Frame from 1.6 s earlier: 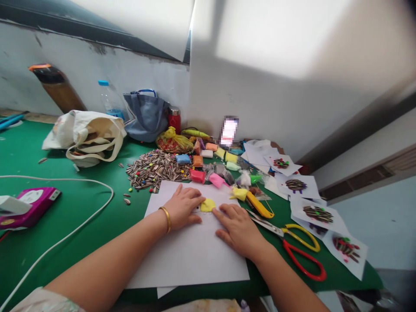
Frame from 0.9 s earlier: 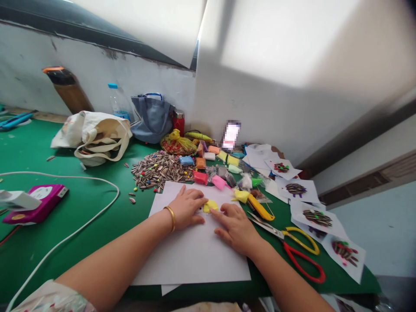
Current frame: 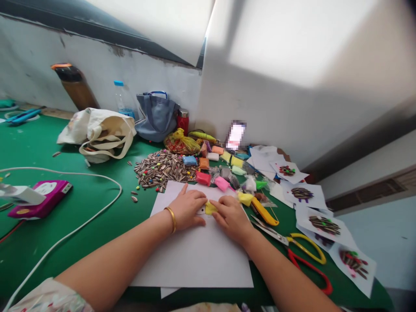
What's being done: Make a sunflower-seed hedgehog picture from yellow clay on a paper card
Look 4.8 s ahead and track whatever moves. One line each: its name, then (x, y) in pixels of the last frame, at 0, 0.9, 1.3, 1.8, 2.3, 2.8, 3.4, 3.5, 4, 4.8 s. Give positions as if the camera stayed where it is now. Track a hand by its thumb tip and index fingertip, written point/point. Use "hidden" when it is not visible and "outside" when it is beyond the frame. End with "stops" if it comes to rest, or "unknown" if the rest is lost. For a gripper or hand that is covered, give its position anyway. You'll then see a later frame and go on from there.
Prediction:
right hand: (213, 213)/(209, 201) (211, 214)/(205, 204) (210, 213)/(205, 205) (212, 209)/(205, 204) (212, 214)/(204, 207) (211, 213)/(203, 208) (216, 206)/(209, 198) (217, 205)/(210, 199) (214, 214)/(204, 207) (212, 214)/(203, 207)

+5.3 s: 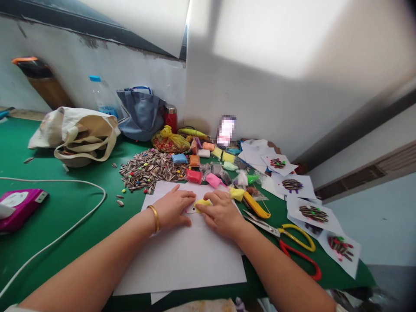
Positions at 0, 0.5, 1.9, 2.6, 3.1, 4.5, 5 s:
paper card with yellow clay hedgehog: (200, 213) (200, 213) (200, 213) (200, 213) (200, 213) (201, 210) (191, 210)
left hand: (192, 224)/(199, 203) (191, 223)/(199, 202) (198, 224)/(203, 205) (202, 229)/(208, 208) (189, 195)/(195, 195) (187, 200)/(195, 201) (186, 197)/(189, 194)
right hand: (204, 214)/(197, 208) (210, 208)/(201, 200) (215, 206)/(206, 201) (216, 221)/(207, 209) (207, 229)/(203, 206) (209, 215)/(211, 197) (205, 224)/(200, 205)

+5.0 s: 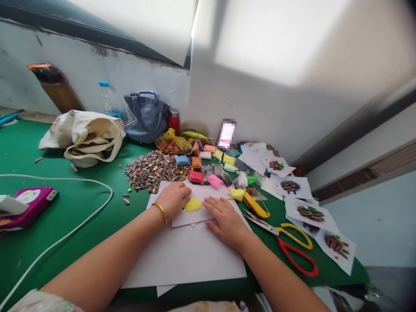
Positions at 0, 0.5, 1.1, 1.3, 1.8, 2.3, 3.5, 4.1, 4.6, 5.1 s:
pink sculpting tool: hidden hidden hidden hidden (222, 179) (218, 202) (212, 207) stops
left hand: (190, 196)/(192, 194) (188, 195)/(188, 197) (188, 197)/(186, 197) (187, 196)/(185, 198) (188, 199)/(193, 193) (189, 199)/(191, 195) (186, 194)/(187, 196) (193, 209)/(187, 196) (197, 204)/(187, 198) (199, 203)/(188, 197)
right hand: (208, 222)/(202, 204) (224, 192)/(225, 190) (227, 184)/(227, 186) (227, 182)/(226, 185) (224, 182)/(221, 182) (215, 209)/(217, 202) (215, 213)/(206, 202) (212, 207)/(207, 208) (209, 210)/(206, 212) (211, 211)/(208, 208)

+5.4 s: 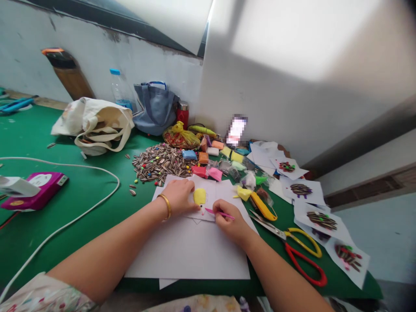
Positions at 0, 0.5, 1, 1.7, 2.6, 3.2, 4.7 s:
pink sculpting tool: (219, 214) (218, 215) (217, 219) (216, 221) (215, 219) (216, 220) (228, 203)
left hand: (199, 208)/(192, 193) (199, 210)/(193, 193) (198, 210)/(193, 193) (198, 210)/(193, 194) (199, 210)/(193, 194) (199, 210)/(193, 193) (191, 190)/(195, 183)
right hand: (220, 217)/(216, 215) (219, 218)/(214, 217) (218, 221)/(212, 220) (218, 224)/(214, 224) (218, 222)/(213, 221) (218, 223)/(213, 222) (232, 202)/(225, 193)

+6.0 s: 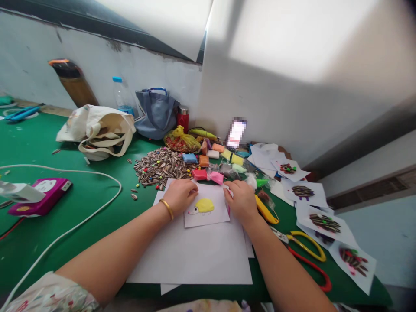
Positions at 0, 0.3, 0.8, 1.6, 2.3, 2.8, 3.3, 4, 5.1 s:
red clay packet: (200, 174) (200, 174) (203, 174) (199, 166) (201, 180) (216, 193) (205, 177) stops
small clear bag of brown clay: (265, 198) (265, 198) (265, 198) (265, 198) (265, 198) (265, 198) (247, 182) (241, 178) (212, 199)
left hand: (196, 192)/(197, 193) (197, 186)/(199, 178) (200, 184)/(201, 172) (199, 172)/(200, 165) (204, 187)/(200, 177) (208, 199)/(213, 187) (199, 180)/(195, 182) (205, 190)/(206, 188) (216, 201)/(212, 199)
right hand: (226, 189)/(224, 184) (230, 181)/(224, 175) (249, 179)/(244, 176) (239, 186)/(237, 185) (229, 186)/(227, 183) (212, 200)/(213, 181) (247, 181)/(247, 175) (245, 181)/(242, 171) (214, 201)/(212, 202)

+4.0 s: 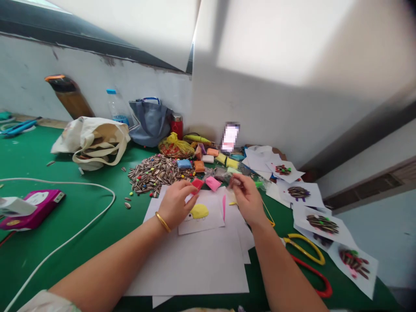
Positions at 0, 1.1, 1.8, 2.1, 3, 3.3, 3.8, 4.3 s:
small clear bag of brown clay: (235, 182) (206, 205) (206, 196) (203, 197) (207, 195) (208, 197) (204, 200) (208, 202)
left hand: (197, 196)/(199, 194) (208, 207)/(205, 205) (201, 197)/(198, 200) (204, 203)/(196, 206) (205, 203)/(199, 208) (201, 201)/(202, 199) (201, 202)/(202, 197) (202, 207)/(210, 206)
right hand: (237, 185)/(233, 176) (206, 207)/(204, 208) (208, 204)/(209, 191) (202, 212)/(209, 202) (210, 204)/(212, 213) (209, 205)/(212, 213) (206, 206)/(204, 195) (207, 204)/(203, 192)

